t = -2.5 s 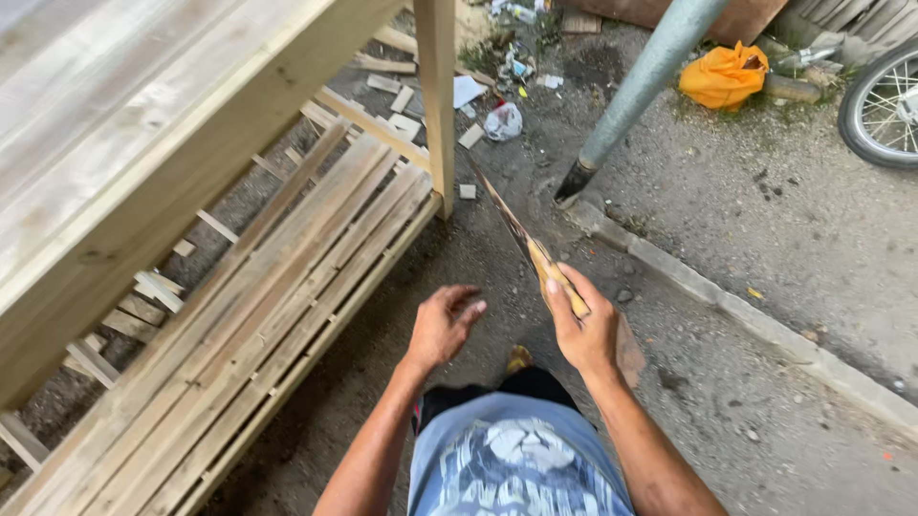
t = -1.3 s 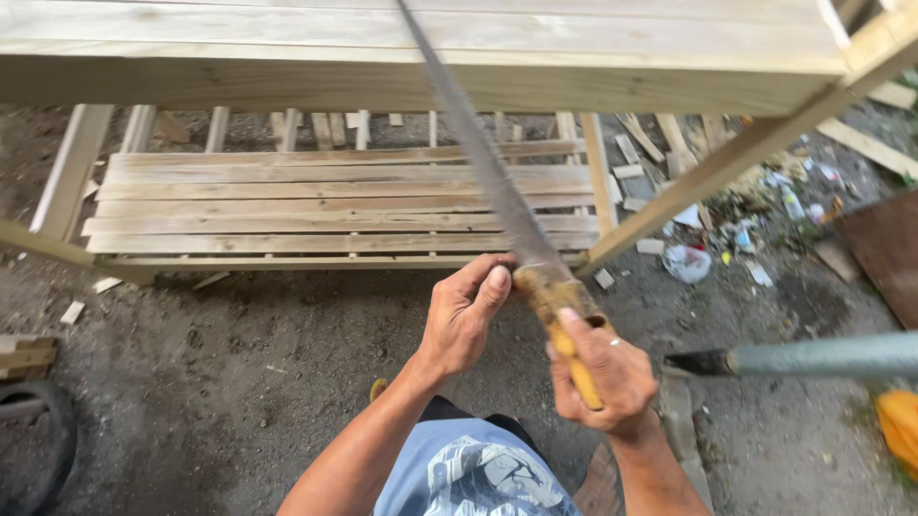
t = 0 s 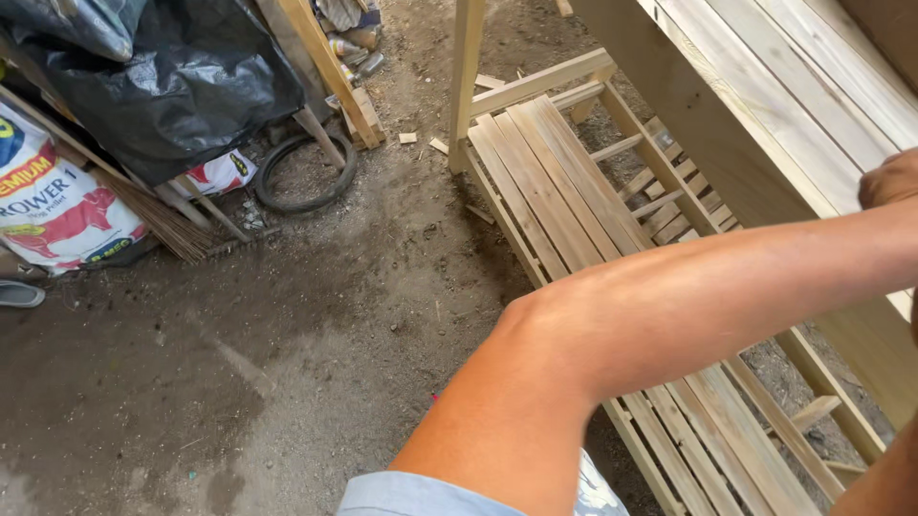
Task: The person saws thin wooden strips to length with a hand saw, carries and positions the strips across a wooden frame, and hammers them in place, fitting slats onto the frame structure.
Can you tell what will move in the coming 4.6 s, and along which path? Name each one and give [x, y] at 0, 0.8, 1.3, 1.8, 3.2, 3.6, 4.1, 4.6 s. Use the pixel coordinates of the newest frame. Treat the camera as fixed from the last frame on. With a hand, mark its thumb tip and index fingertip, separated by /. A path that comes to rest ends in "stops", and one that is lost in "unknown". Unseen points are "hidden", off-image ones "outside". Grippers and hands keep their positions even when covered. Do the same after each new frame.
left hand: outside/[890, 173] [720, 60]/[665, 77] [768, 21]/[751, 22] [788, 28]/[785, 30] [739, 78]/[746, 59] [641, 5]/outside outside outside
right hand: [868, 232]/[889, 231] [682, 123]/[713, 64] [719, 80]/[773, 33] [761, 87]/[814, 26] [744, 119]/[779, 102] [631, 18]/outside outside outside

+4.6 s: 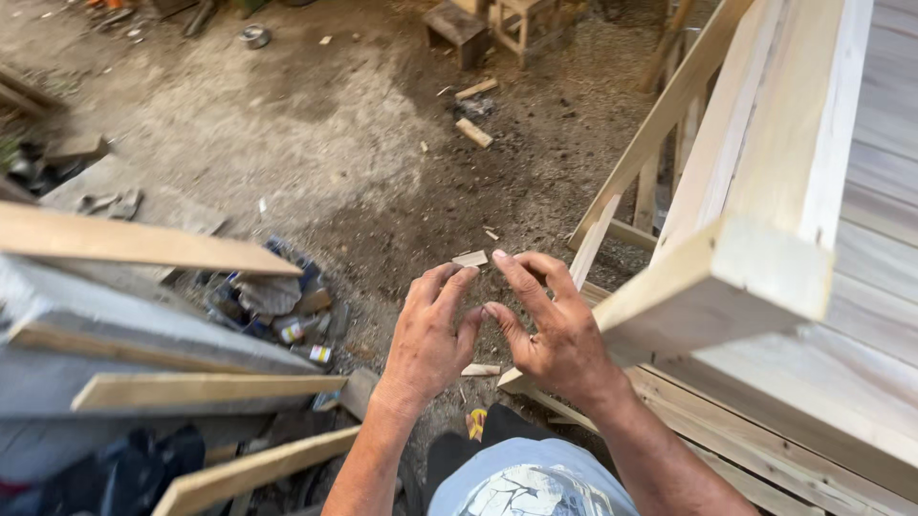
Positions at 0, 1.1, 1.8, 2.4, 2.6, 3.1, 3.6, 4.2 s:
left hand: [478, 316]/[471, 271] [454, 64]/[465, 41] outside outside outside outside outside outside
right hand: [490, 313]/[499, 255] [500, 43]/[514, 15] outside outside outside outside outside outside

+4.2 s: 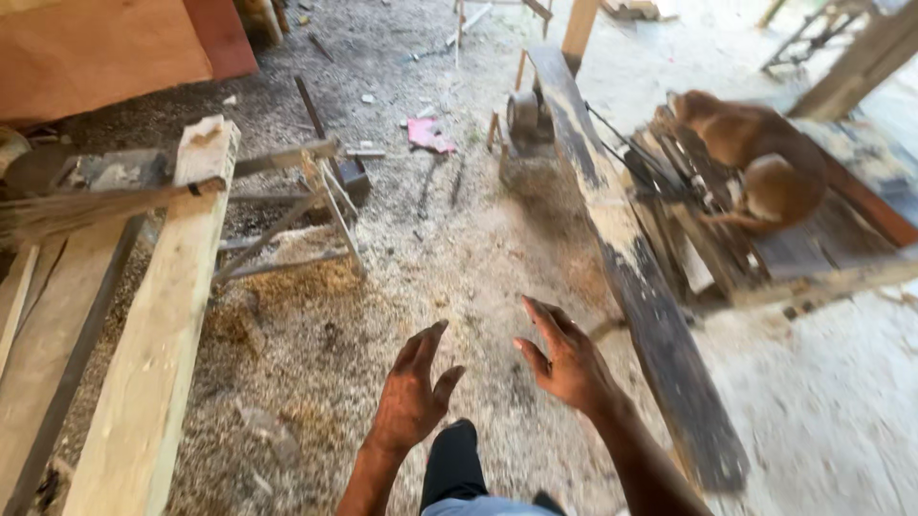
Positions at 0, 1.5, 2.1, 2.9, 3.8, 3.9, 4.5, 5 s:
left hand: [460, 368]/[442, 320] outside outside outside outside outside outside outside
right hand: [520, 341]/[528, 296] outside outside outside outside outside outside outside

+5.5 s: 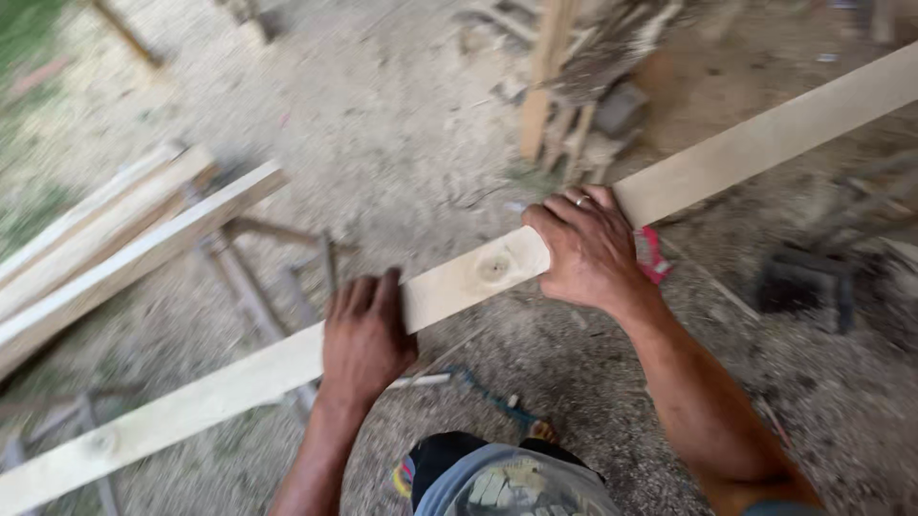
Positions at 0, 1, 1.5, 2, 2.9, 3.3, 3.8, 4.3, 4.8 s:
long pale wooden slat: [488, 269] [816, 298] outside outside outside outside outside outside outside
left hand: [399, 323]/[397, 268] [857, 260]/[880, 224] outside outside outside outside outside outside outside
right hand: [553, 266]/[534, 226] outside outside outside outside outside outside outside outside

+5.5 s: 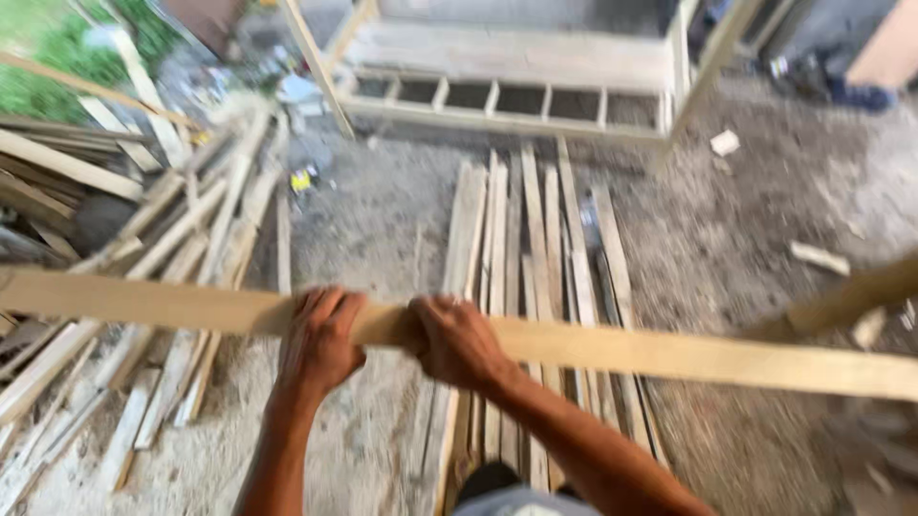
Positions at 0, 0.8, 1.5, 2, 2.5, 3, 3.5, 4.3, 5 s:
long pale wooden slat: [459, 334] [492, 185] [577, 93] [586, 84] [579, 73] [552, 104] [535, 120] [545, 145] [500, 134]
left hand: [347, 332]/[361, 300] [453, 165]/[464, 135] [544, 65]/[553, 47] [545, 49]/[560, 38] [551, 47]/[563, 33] [530, 74]/[538, 66] [516, 83]/[525, 76] [529, 119]/[534, 115] [488, 106]/[494, 97]
right hand: [413, 344]/[416, 311] [510, 154]/[501, 130] [584, 63]/[584, 41] [641, 56]/[644, 38] [646, 53]/[641, 39] [608, 92]/[604, 82] [575, 114]/[573, 102] [587, 142]/[588, 134] [538, 119]/[537, 112]

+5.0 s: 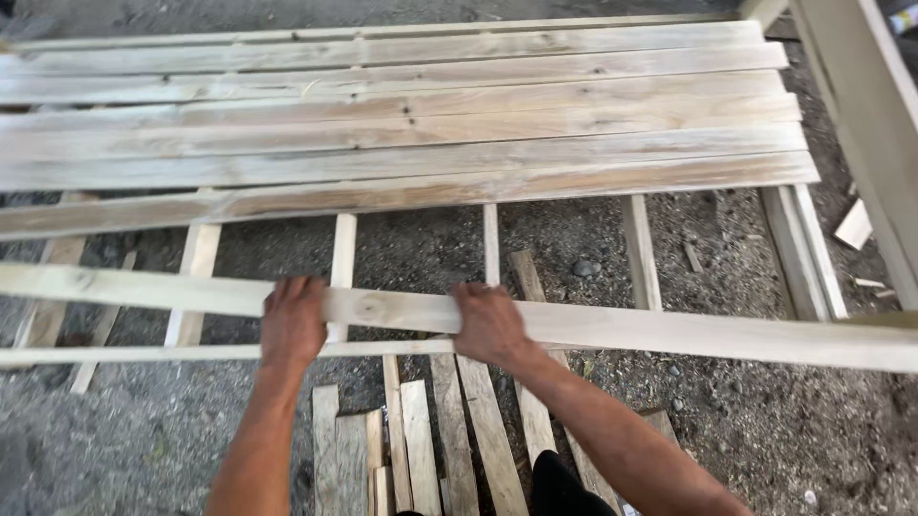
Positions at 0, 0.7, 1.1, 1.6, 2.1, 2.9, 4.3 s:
long pale wooden slat: [380, 308] [374, 287] [408, 244] [419, 231] [364, 232] [364, 232] hidden
left hand: [316, 312]/[324, 277] [340, 301]/[336, 260] [381, 266]/[358, 222] [405, 245]/[362, 222] [593, 302]/[589, 260] unknown
right hand: [469, 327]/[461, 300] [464, 301]/[449, 270] [476, 270]/[484, 221] [499, 236]/[510, 209] [604, 270]/[611, 259] unknown

